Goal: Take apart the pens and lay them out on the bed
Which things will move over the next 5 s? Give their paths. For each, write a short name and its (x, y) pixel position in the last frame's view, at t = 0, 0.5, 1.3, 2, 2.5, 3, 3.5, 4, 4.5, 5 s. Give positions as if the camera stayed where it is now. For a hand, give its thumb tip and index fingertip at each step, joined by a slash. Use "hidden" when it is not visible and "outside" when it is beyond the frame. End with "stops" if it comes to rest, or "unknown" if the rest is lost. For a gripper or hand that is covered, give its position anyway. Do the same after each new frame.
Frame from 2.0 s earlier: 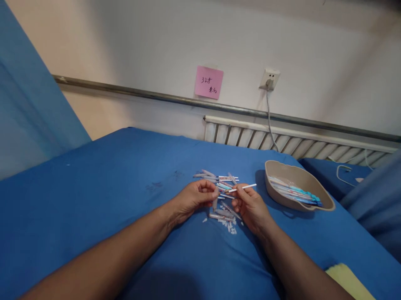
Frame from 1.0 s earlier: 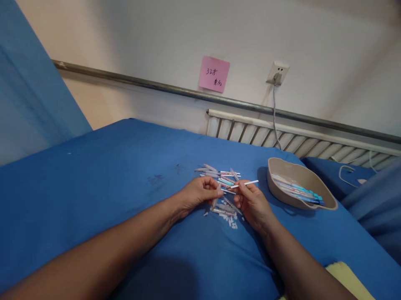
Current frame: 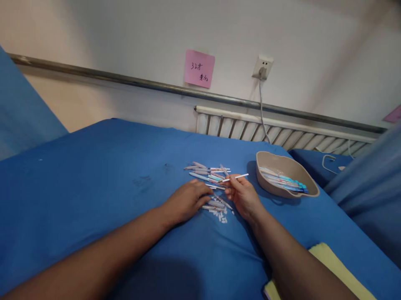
white pen refill: (236, 178) (237, 176) (238, 175) (236, 178) (235, 179) (234, 179) (234, 179) (233, 180) (232, 180) (229, 182)
translucent grey pen front barrel: (210, 198) (218, 195) (211, 180) (199, 179) (200, 189) (201, 192) (204, 189) (206, 192) (206, 191) (205, 199)
left hand: (212, 200)/(216, 198) (212, 194)/(214, 198) (210, 184)/(211, 184) (200, 170)/(199, 175) (209, 178)/(203, 185) (210, 182)/(205, 193) (211, 183)/(205, 194) (214, 186)/(206, 196) (215, 188)/(207, 196) (215, 188)/(210, 200)
right hand: (230, 176)/(229, 179) (232, 175)/(229, 177) (232, 174)/(230, 177) (230, 176)/(228, 179) (229, 178)/(227, 181) (229, 178)/(227, 180) (229, 177)/(228, 181) (228, 178)/(225, 182) (228, 179)/(225, 183) (223, 182)/(220, 186)

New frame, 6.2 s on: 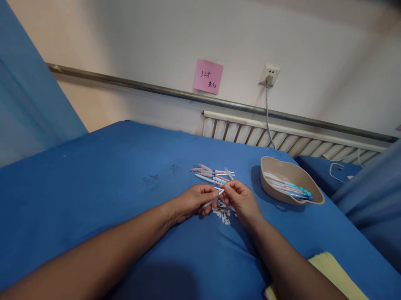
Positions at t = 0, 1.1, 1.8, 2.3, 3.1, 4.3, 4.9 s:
white pen refill: (217, 195) (215, 192) (215, 193) (217, 191) (216, 188) (205, 173) (204, 174)
translucent grey pen front barrel: (209, 203) (206, 201) (206, 202) (207, 201) (206, 198) (199, 184) (199, 184)
left hand: (221, 192)/(219, 200) (217, 188)/(218, 195) (218, 191)/(217, 197) (218, 190)/(219, 197) (216, 188)/(215, 192) (205, 176)/(210, 177) (203, 175)/(211, 177)
right hand: (225, 185)/(224, 190) (223, 187)/(218, 181) (223, 187)/(219, 182) (225, 186)/(221, 179) (234, 182)/(231, 172) (231, 188)/(229, 185) (228, 191)/(226, 189)

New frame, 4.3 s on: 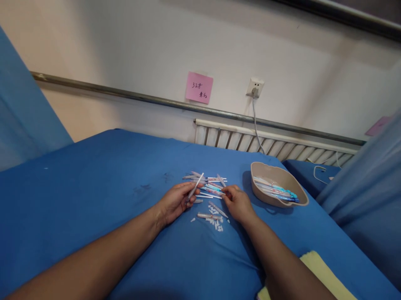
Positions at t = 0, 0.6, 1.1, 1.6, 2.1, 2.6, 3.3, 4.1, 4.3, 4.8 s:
white pen refill: (198, 182) (197, 182) (200, 184) (203, 186) (207, 190) (211, 196) (206, 200) hidden hidden hidden
translucent grey pen front barrel: (192, 193) (192, 193) (194, 194) (195, 197) (199, 196) (202, 200) (200, 202) (200, 198) (200, 197) (199, 193)
white and pink pen rear barrel: (217, 193) (217, 193) (215, 194) (217, 194) (230, 186) (230, 190) (221, 196) stops
left hand: (197, 184)/(203, 185) (196, 183)/(204, 185) (199, 187)/(205, 186) (202, 191)/(206, 188) (205, 194)/(206, 193) (209, 200)/(210, 200) (210, 204)/(208, 200) (207, 196)/(205, 200) (206, 198)/(204, 198) (206, 190)/(202, 197)
right hand: (224, 195)/(221, 192) (221, 198)/(219, 197) (220, 201)/(219, 198) (222, 197)/(220, 196) (233, 182)/(232, 188) (227, 187)/(228, 192) (218, 195)/(219, 198) stops

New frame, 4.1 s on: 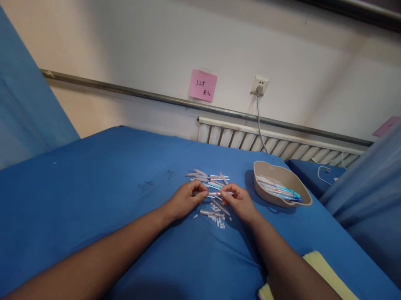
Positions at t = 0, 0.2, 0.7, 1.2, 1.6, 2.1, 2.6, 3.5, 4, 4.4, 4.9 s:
translucent grey pen front barrel: (202, 195) (203, 193) (202, 190) (204, 189) (205, 192) (203, 190) (206, 191) (263, 183) hidden hidden hidden
white and pink pen rear barrel: (222, 193) (222, 193) (223, 192) (223, 190) (225, 191) (224, 190) (222, 192) (275, 188) hidden hidden hidden
left hand: (209, 193)/(208, 197) (209, 195)/(207, 194) (208, 187)/(204, 194) (210, 193)/(207, 185) (209, 196)/(207, 192) (209, 192)/(207, 190) (212, 195)/(208, 191) (200, 183)/(198, 180) (183, 187)/(184, 186) (188, 188)/(188, 188) (188, 187)/(188, 187)
right hand: (221, 193)/(221, 194) (220, 193)/(220, 194) (221, 190)/(221, 192) (222, 190)/(221, 191) (220, 192)/(223, 191) (222, 189)/(224, 190) (220, 195)/(216, 192) (276, 183)/(275, 184) (222, 181)/(220, 182) (226, 186)/(224, 186) (220, 196)/(215, 194)

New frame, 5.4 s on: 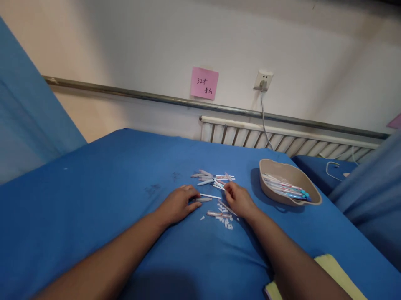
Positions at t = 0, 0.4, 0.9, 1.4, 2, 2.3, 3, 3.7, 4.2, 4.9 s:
white pen refill: (221, 185) (227, 185) (226, 186) (227, 184) (221, 188) (213, 194) (215, 187) (206, 172) (207, 175) (208, 176)
translucent grey pen front barrel: (204, 199) (204, 199) (202, 191) (202, 189) (204, 191) (202, 196) (208, 196) (201, 184) (201, 187) (202, 188)
left hand: (201, 204)/(202, 200) (200, 200)/(200, 200) (200, 193)/(199, 193) (199, 193)/(199, 192) (201, 195)/(201, 194) (205, 200)/(204, 198) (208, 204)/(212, 203) (203, 192)/(202, 190) (204, 194)/(203, 192) (205, 195)/(203, 194)
right hand: (227, 193)/(224, 190) (229, 182)/(229, 184) (234, 181)/(232, 185) (236, 180)/(234, 184) (228, 183)/(226, 188) (222, 188)/(216, 193) (224, 186)/(221, 188) (242, 184)/(243, 187) (237, 188)/(238, 191) (228, 197)/(227, 196)

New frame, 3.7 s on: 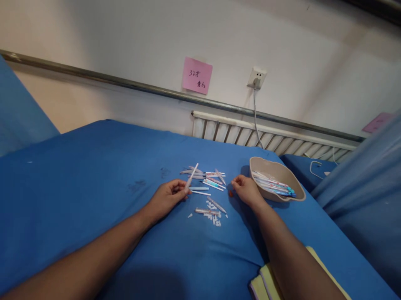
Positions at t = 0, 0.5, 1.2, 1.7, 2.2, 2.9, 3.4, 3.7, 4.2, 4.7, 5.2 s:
white pen refill: (194, 170) (195, 173) (197, 174) (198, 174) (198, 175) (200, 177) (202, 184) (206, 189) (203, 182) (203, 185) (205, 189)
translucent grey pen front barrel: (189, 182) (189, 185) (190, 186) (190, 185) (190, 187) (190, 186) (191, 191) (193, 193) (191, 188) (192, 191) (192, 193)
pen rear barrel with turquoise end: (214, 184) (214, 184) (214, 184) (211, 184) (211, 182) (219, 177) (215, 182) (217, 184) (212, 183) (224, 173) (222, 180)
left hand: (191, 190)/(190, 189) (192, 192)/(190, 191) (192, 194)/(191, 192) (192, 194)/(192, 192) (193, 194)/(192, 193) (191, 194)/(191, 193) (191, 196)/(192, 196) (190, 199)/(193, 199) (190, 195)/(191, 194) (190, 197)/(192, 196) (190, 199)/(194, 199)
right hand: (232, 182)/(232, 185) (226, 186)/(227, 189) (217, 195)/(216, 194) (215, 190)/(213, 185) (214, 185)/(215, 185) (220, 179)/(223, 177) (218, 181)/(219, 180) (214, 185)/(215, 184) (216, 184)/(213, 182) (223, 176)/(221, 171) (220, 179)/(225, 173)

